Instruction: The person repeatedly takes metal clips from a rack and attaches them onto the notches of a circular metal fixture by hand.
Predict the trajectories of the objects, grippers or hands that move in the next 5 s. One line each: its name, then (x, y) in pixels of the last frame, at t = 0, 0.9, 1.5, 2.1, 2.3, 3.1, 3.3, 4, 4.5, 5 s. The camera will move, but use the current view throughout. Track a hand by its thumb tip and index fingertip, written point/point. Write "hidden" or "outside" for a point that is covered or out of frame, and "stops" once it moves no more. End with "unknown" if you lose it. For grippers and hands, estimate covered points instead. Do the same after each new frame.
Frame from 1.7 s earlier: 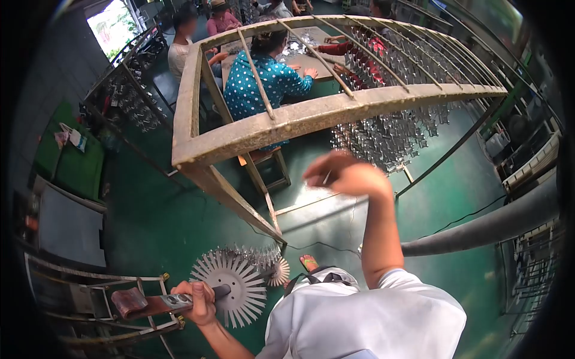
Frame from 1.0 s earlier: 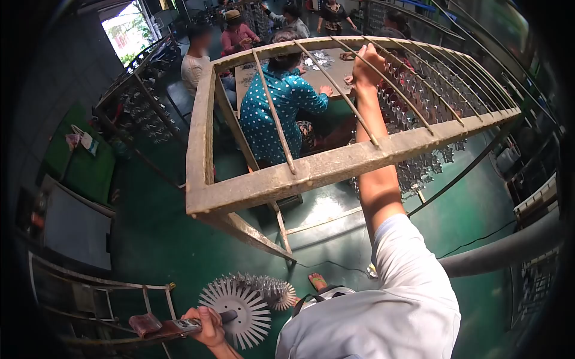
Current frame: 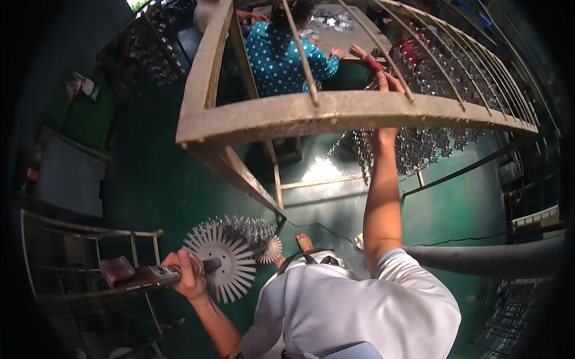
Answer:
circular spoked metal fixture with hook handle: (215, 264) (209, 271) (212, 281) (215, 280) (222, 277) (221, 277) (219, 274) (217, 268) (213, 269) (207, 280)
string of metal clips: (352, 133) (281, 243) (259, 258) (261, 259) hidden hidden hidden hidden hidden hidden
string of metal clips: hidden hidden hidden hidden hidden hidden hidden (374, 86) (339, 172) (295, 241)
left hand: (181, 250)/(183, 269) (172, 256)/(185, 276) (174, 267)/(186, 285) (180, 267)/(180, 281) (175, 271)/(182, 278) (170, 265)/(185, 280) (171, 261)/(184, 278) (170, 255)/(184, 275) (171, 259)/(183, 276) (173, 265)/(184, 286)
right hand: (379, 79)/(382, 76) (290, 232)/(287, 227) (264, 258)/(263, 254) (265, 264)/(263, 259) (281, 247)/(279, 238) (405, 18)/(407, 25) (407, 17)/(407, 22) (393, 22)/(392, 23) (379, 124)/(378, 118) (309, 221)/(305, 216)

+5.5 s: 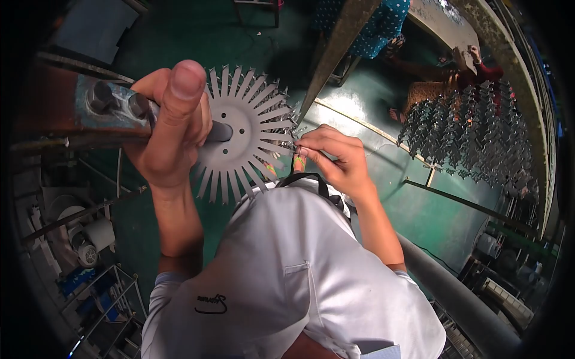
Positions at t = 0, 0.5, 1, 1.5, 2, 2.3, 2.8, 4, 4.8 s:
circular spoked metal fixture with hook handle: (226, 132) (225, 127) (246, 131) (237, 134) (235, 124) (236, 120) (233, 121) (222, 152) (260, 139)
string of metal clips: hidden hidden hidden hidden (494, 74) (486, 77) (407, 113) (284, 161) hidden
left hand: (186, 71)/(172, 127) (188, 70)/(176, 117) (175, 73)/(179, 113) (175, 80)/(179, 117) (185, 70)/(177, 106) (177, 67)/(179, 105) (188, 71)/(175, 109) (163, 88)/(173, 141) (195, 72)/(191, 122)
right hand: (305, 152)/(302, 144) (296, 152)/(294, 146) (445, 88)/(444, 84) (532, 64)/(530, 69) (533, 60)/(532, 59) (515, 75)/(515, 75) (444, 107)/(448, 101) (294, 167)/(292, 162) (414, 112)/(411, 108)

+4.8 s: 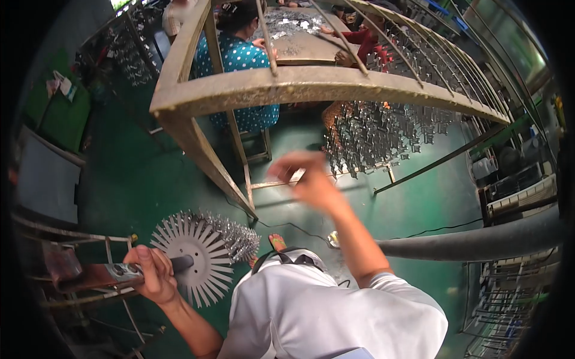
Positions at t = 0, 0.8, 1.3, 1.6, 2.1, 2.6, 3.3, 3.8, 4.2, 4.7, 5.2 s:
circular spoked metal fixture with hook handle: (187, 261) (184, 261) (179, 256) (179, 257) (169, 262) (168, 269) (176, 270) (187, 265) (183, 265) (178, 260) (179, 255)
string of metal clips: hidden hidden (343, 78) (321, 137) (263, 226) (232, 257) (228, 258) hidden hidden hidden hidden
string of metal clips: hidden hidden hidden hidden hidden hidden hidden hidden hidden (350, 76) (308, 146)
right hand: (280, 175)/(278, 173) (385, 19)/(384, 23) (361, 49)/(363, 48) (345, 104)/(345, 100) (277, 201)/(276, 196) (241, 255)/(236, 252) (237, 260)/(234, 255) (371, 54)/(381, 49) (387, 29)/(389, 30) (376, 25)/(377, 23) (343, 104)/(344, 98)

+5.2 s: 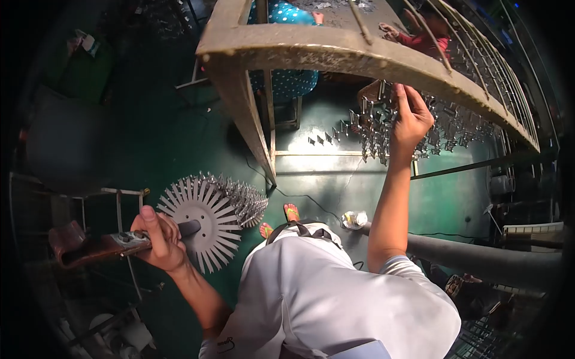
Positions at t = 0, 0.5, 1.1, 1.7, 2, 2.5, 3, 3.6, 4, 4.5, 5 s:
circular spoked metal fixture with hook handle: (195, 226) (181, 232) (182, 246) (182, 246) (195, 233) (199, 236) (196, 232) (195, 227) (185, 236) (186, 244) (189, 248)
string of metal clips: (354, 124) (287, 200) (246, 237) (242, 240) hidden hidden hidden hidden hidden hidden hidden
string of metal clips: hidden hidden hidden hidden hidden hidden hidden (358, 124) (294, 199) (252, 241) (250, 238)
left hand: (143, 209)/(158, 236) (139, 210)/(160, 238) (143, 216)/(157, 248) (140, 215)/(159, 247) (139, 215)/(160, 240) (141, 213)/(157, 237) (141, 209)/(157, 237) (142, 208)/(159, 235) (141, 207)/(161, 239) (143, 205)/(161, 242) (143, 209)/(164, 245)
right hand: (399, 87)/(401, 81) (313, 179)/(313, 170) (254, 237)/(253, 235) (248, 242)/(249, 237) (270, 227)/(272, 216) (453, 35)/(461, 38) (454, 24)/(455, 24) (395, 97)/(396, 91) (320, 183)/(319, 174) (260, 240)/(256, 234) (254, 238)/(256, 235)

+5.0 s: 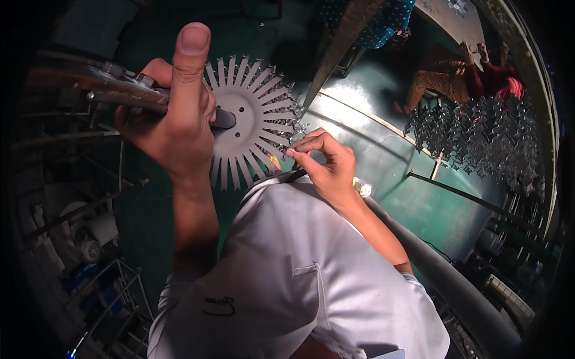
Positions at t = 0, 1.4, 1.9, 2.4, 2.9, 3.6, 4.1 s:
circular spoked metal fixture with hook handle: (229, 119) (246, 114) (247, 112) (243, 105) (232, 115) (230, 118) (225, 118)
string of metal clips: hidden hidden (481, 104) (408, 103) (318, 155) (283, 148) (282, 150)
left hand: (188, 30)/(188, 102) (184, 44)/(187, 96) (183, 46)/(186, 96) (185, 41)/(188, 96) (186, 39)/(189, 97) (195, 34)/(197, 96) (192, 40)/(187, 96)

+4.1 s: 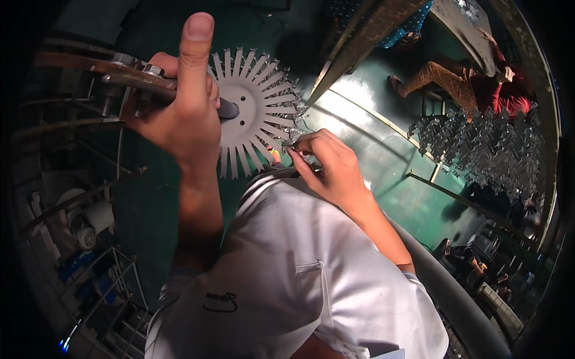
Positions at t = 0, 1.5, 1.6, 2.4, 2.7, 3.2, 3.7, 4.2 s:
circular spoked metal fixture with hook handle: (232, 110) (268, 119) (265, 119) (253, 117) (253, 121) (257, 121) (255, 106) (248, 115)
string of metal clips: hidden hidden hidden (499, 130) (501, 126) (509, 126) (433, 119) (333, 146)
left hand: (200, 22)/(190, 84) (217, 56)/(205, 106) (216, 60)/(205, 107) (220, 62)/(208, 107) (219, 61)/(205, 108) (219, 62)/(206, 108) (220, 55)/(208, 111) (207, 44)/(200, 113)

